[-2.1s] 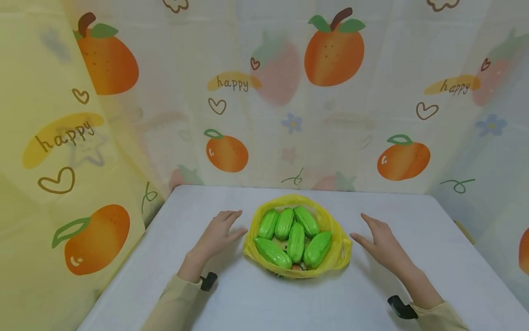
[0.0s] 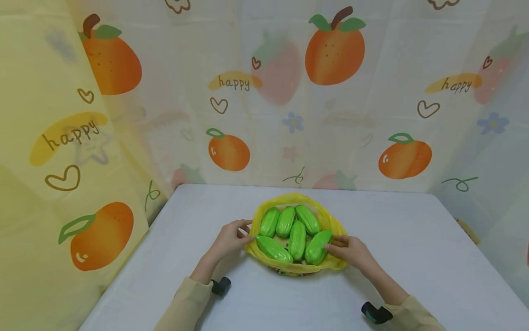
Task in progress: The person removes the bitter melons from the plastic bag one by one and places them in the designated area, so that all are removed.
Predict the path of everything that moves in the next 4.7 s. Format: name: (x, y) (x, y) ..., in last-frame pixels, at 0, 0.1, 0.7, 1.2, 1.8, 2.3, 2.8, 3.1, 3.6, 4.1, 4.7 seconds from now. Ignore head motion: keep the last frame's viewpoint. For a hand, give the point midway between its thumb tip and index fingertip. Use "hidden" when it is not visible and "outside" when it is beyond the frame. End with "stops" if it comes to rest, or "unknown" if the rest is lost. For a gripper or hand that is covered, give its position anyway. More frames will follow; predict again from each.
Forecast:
green bitter melon: (317, 247) (317, 247) (315, 246) (315, 245) (313, 246) (313, 246) (314, 245) (316, 241) (322, 237) (329, 231) (338, 227)
right hand: (324, 241) (324, 241) (320, 240) (318, 238) (314, 237) (312, 238) (312, 236) (315, 232) (319, 228) (327, 223) (336, 220)

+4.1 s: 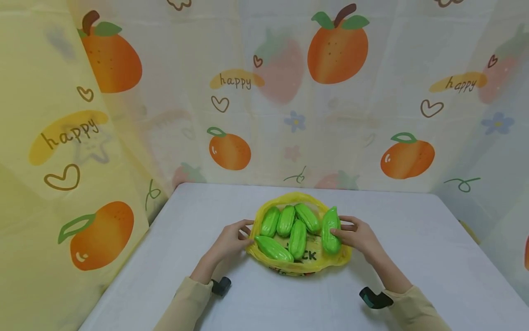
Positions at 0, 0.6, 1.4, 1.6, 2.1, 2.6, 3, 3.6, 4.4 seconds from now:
green bitter melon: (331, 232) (340, 228) (352, 223) (355, 222) (361, 220) (366, 220) (370, 220) (374, 223) (377, 227)
right hand: (329, 223) (338, 220) (350, 216) (354, 215) (359, 213) (363, 214) (368, 214) (372, 217) (374, 220)

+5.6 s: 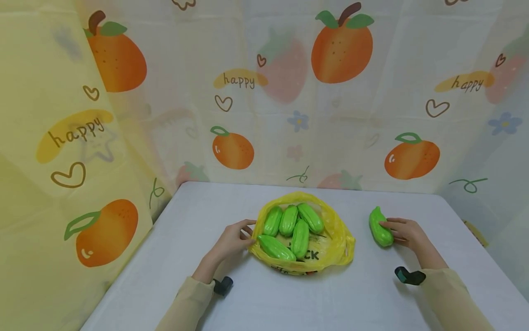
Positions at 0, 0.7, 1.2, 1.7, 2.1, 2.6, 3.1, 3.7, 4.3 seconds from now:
right hand: (379, 220) (384, 219) (388, 210) (374, 206) (358, 208) (339, 213) (324, 217) (312, 224) (307, 230)

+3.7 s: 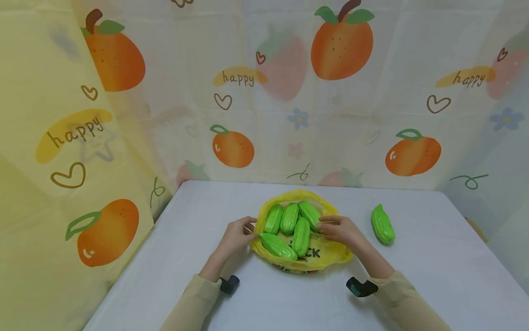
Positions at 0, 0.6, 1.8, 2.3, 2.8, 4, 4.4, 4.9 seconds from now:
green bitter melon: (301, 237) (301, 237) (301, 237) (299, 237) (299, 238) (305, 232) (312, 225) (323, 221)
right hand: (313, 222) (308, 227) (303, 234) (301, 234) (300, 233) (305, 226) (311, 219) (321, 215)

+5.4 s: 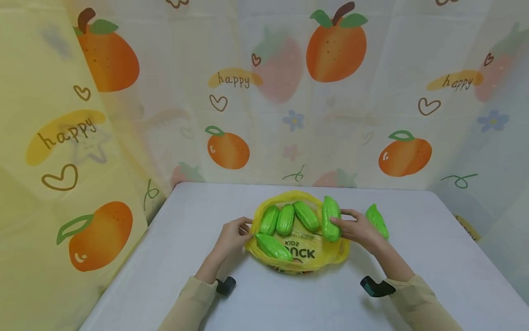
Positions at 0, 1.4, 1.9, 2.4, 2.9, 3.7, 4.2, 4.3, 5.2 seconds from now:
green bitter melon: (331, 219) (372, 216) (386, 217) (397, 219) (403, 223) (399, 226) (396, 228) stops
right hand: (329, 214) (371, 213) (386, 213) (397, 215) (402, 218) (397, 221) (394, 222) (394, 222) (400, 223)

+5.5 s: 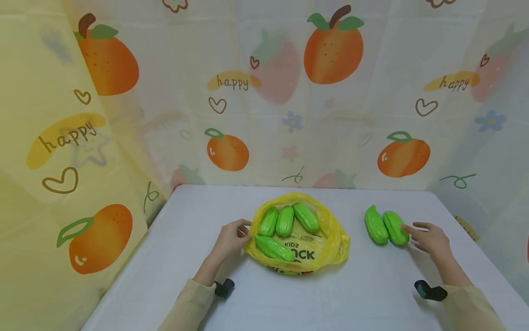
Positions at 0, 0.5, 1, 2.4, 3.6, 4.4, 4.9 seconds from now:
green bitter melon: (274, 249) (274, 249) (274, 249) (274, 249) (274, 249) (277, 248) (291, 242)
right hand: (403, 224) (398, 219) (366, 211) (295, 230) (270, 249) (274, 247) (286, 240)

